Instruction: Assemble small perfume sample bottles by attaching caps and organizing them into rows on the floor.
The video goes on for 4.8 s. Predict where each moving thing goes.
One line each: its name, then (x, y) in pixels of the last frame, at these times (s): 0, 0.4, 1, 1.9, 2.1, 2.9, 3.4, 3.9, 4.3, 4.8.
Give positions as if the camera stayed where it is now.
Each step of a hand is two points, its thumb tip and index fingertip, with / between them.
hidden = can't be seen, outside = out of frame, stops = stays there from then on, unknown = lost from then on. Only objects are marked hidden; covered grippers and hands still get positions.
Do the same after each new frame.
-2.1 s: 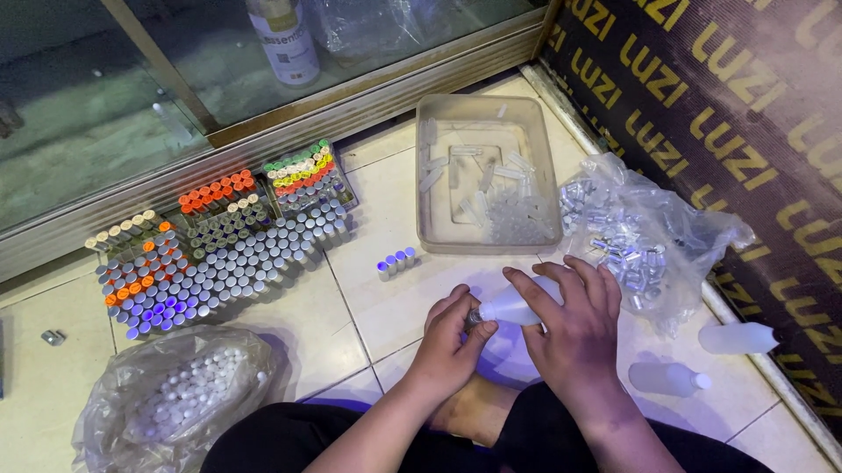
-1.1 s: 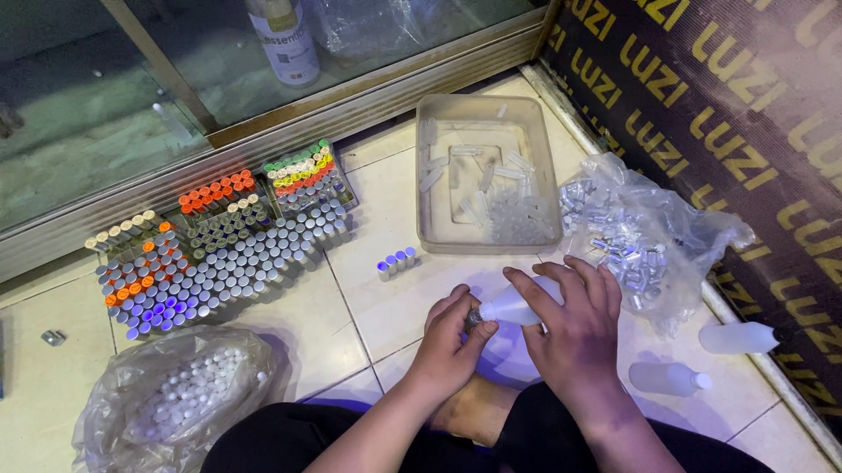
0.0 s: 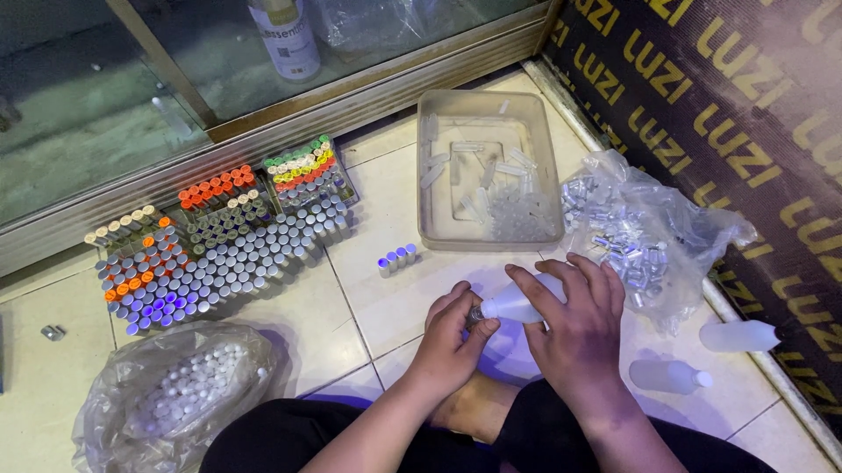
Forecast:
translucent plastic squeeze bottle: (522, 301) (522, 301) (518, 300) (563, 275) (553, 275) (532, 299) stops
small glass perfume vial: (475, 315) (475, 314) (474, 314) (440, 285) (437, 281) (447, 294) (443, 296) (467, 327) (423, 334) (392, 359)
left hand: (496, 319)/(487, 316) (496, 319)/(487, 315) (499, 314)/(482, 322) (457, 290)/(458, 293) (451, 289)/(452, 292) (461, 296)/(461, 299) (462, 298)/(465, 294) (486, 341)/(490, 326) (408, 357)/(412, 322) (224, 380)/(225, 362)
right hand: (539, 315)/(512, 271) (538, 314)/(512, 270) (523, 316)/(510, 270) (550, 294)/(557, 257) (537, 291)/(549, 258) (524, 317)/(528, 280) (568, 313)/(569, 269) (478, 339)/(460, 301) (424, 345)/(410, 326) (389, 372)/(377, 350)

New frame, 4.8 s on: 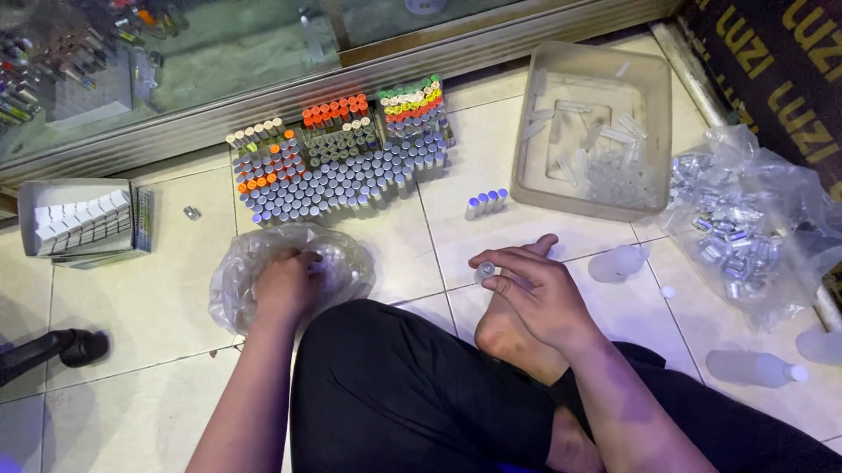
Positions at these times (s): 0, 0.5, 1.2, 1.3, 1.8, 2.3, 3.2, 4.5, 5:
small glass perfume vial: (487, 271) (498, 273) (522, 269) (532, 269) (548, 265) (543, 266) (543, 271) (548, 290) (550, 283)
white roller-ball insert: hidden hidden (428, 246) (470, 238) (510, 244) (550, 250) (595, 260) (558, 281) (557, 276)
left hand: (318, 277)/(320, 263) (346, 273)/(350, 265) (424, 248)/(433, 232) (462, 237)/(478, 232) (542, 238)/(556, 252) (544, 234)/(559, 248) (544, 242)/(562, 252) (548, 257)/(556, 237) (549, 248)/(561, 241)
right hand: (482, 281)/(475, 260) (495, 283)/(489, 260) (517, 277)/(514, 253) (526, 277)/(527, 252) (544, 274)/(552, 253) (558, 251)/(548, 242) (580, 266)/(583, 250) (558, 286)/(578, 298) (558, 286)/(558, 268)

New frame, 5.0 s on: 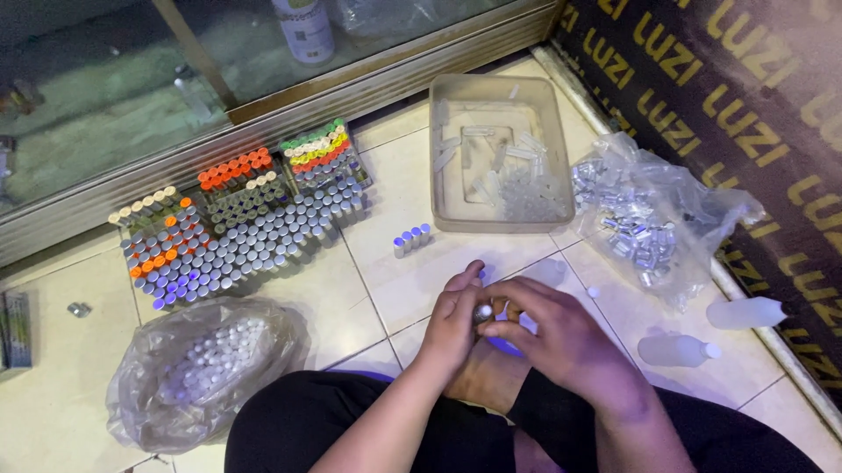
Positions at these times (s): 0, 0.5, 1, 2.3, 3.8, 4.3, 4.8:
small glass perfume vial: (483, 314) (506, 313) (508, 323) (493, 296) (498, 296) (498, 296) (492, 293)
white roller-ball insert: (485, 310) (515, 306) (518, 319) (496, 294) (502, 293) (502, 294) (495, 290)
left hand: (475, 281)/(486, 269) (500, 310)/(512, 286) (513, 323)/(511, 329) (497, 301)/(508, 295) (500, 303)/(508, 299) (503, 304)/(507, 306) (496, 301)/(500, 300)
right hand: (485, 326)/(483, 306) (515, 311)/(510, 311) (517, 318)/(541, 325) (558, 301)/(510, 279) (578, 291)/(543, 291) (580, 293)/(534, 280) (656, 250)/(642, 237)

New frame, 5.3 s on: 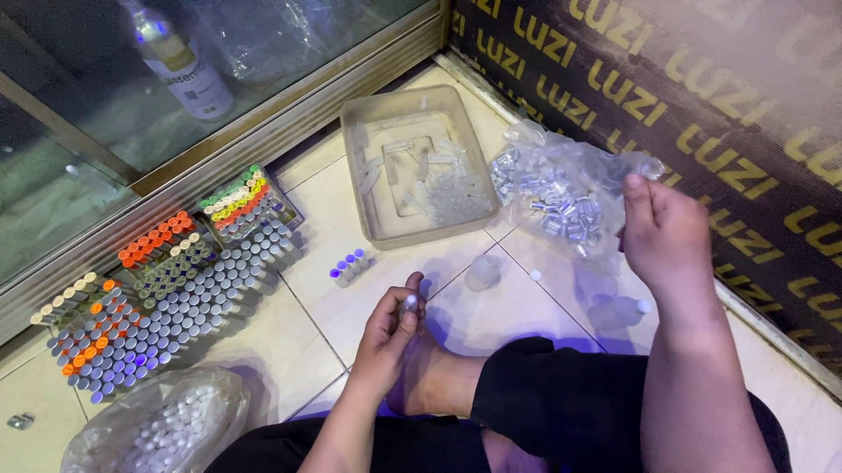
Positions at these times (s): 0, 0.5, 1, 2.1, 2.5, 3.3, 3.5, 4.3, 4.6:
small glass perfume vial: (409, 305) (415, 306) (413, 300) (422, 299) (435, 310) stops
white roller-ball insert: (412, 301) (418, 302) (415, 297) (426, 295) (440, 305) hidden hidden hidden hidden
silver metal cap: hidden hidden hidden (519, 206) (443, 298) (444, 303) stops
left hand: (417, 311)/(421, 313) (424, 314)/(423, 299) (427, 309)/(422, 291) (433, 309)/(427, 289) (445, 324)/(438, 300) (447, 322)/(440, 297) stops
right hand: (631, 178)/(644, 229) (571, 223)/(549, 212) (547, 203)/(532, 194) (514, 213)/(502, 203) (448, 303)/(436, 293) (454, 306)/(436, 300) (444, 309)/(470, 310) (453, 301)/(466, 299) (452, 304)/(466, 298)

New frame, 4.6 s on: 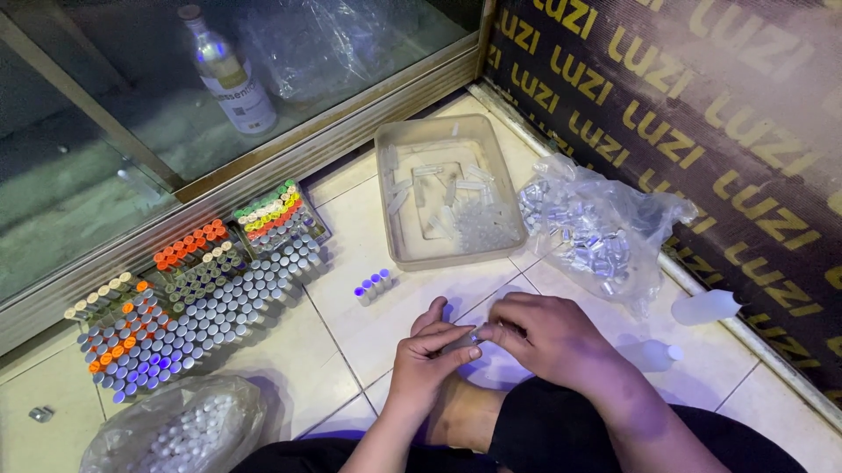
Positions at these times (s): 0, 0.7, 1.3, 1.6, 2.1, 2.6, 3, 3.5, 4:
small glass perfume vial: (462, 342) (458, 340) (454, 341) (452, 330) (456, 339) (471, 362) (476, 374) (475, 370) (542, 346)
silver metal cap: (478, 335) (473, 332) (472, 322) (472, 317) (474, 329) (489, 359) (498, 365) (505, 360) (586, 340)
left hand: (478, 352)/(473, 325) (472, 348)/(469, 325) (472, 345)/(467, 324) (468, 346)/(462, 316) (463, 346)/(466, 327) (476, 363)/(481, 344) (480, 375)/(482, 358) (487, 377)/(476, 374) (463, 364)/(455, 341)
right hand: (481, 334)/(495, 329) (472, 330)/(486, 331) (464, 322)/(487, 338) (467, 324)/(486, 332) (468, 335)/(484, 340) (495, 364)/(504, 365) (492, 389)/(488, 369) (487, 359)/(502, 368) (556, 342)/(558, 342)

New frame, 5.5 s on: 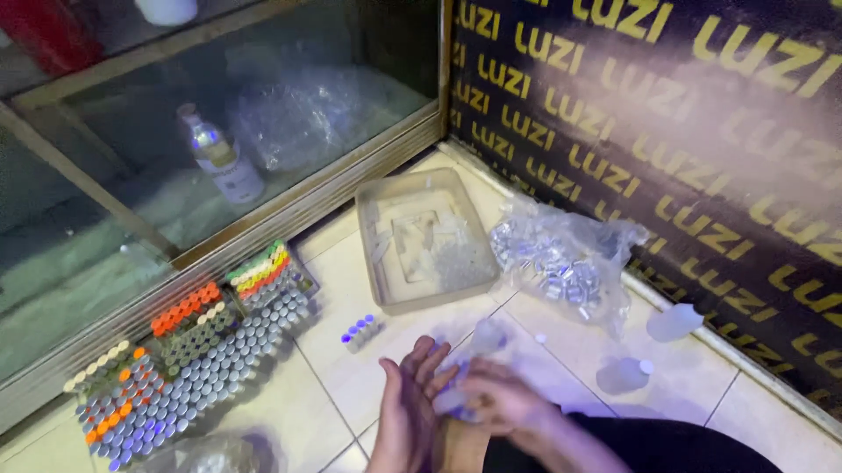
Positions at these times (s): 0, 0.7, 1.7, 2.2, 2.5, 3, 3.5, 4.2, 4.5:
small glass perfume vial: (450, 399) (483, 369) (479, 381) (478, 388) (493, 374) (439, 417) (442, 415) (445, 413) (455, 415)
silver metal cap: hidden hidden (489, 408) (506, 387) (514, 378) (473, 405) (484, 405) (489, 397) (491, 393)
left hand: (382, 363)/(428, 339) (374, 351)/(431, 336) (370, 351)/(422, 336) (376, 353)/(430, 339) (374, 354)/(429, 338) (391, 359)/(435, 337) (369, 352)/(418, 336) (367, 363)/(428, 335) (370, 359)/(444, 338)
right hand: (457, 381)/(461, 384) (477, 376)/(485, 383) (474, 387)/(477, 387) (468, 386)/(477, 397) (481, 379)/(488, 390) (446, 396)/(441, 390) (459, 397)/(465, 398) (451, 382)/(456, 384) (458, 387)/(459, 394)

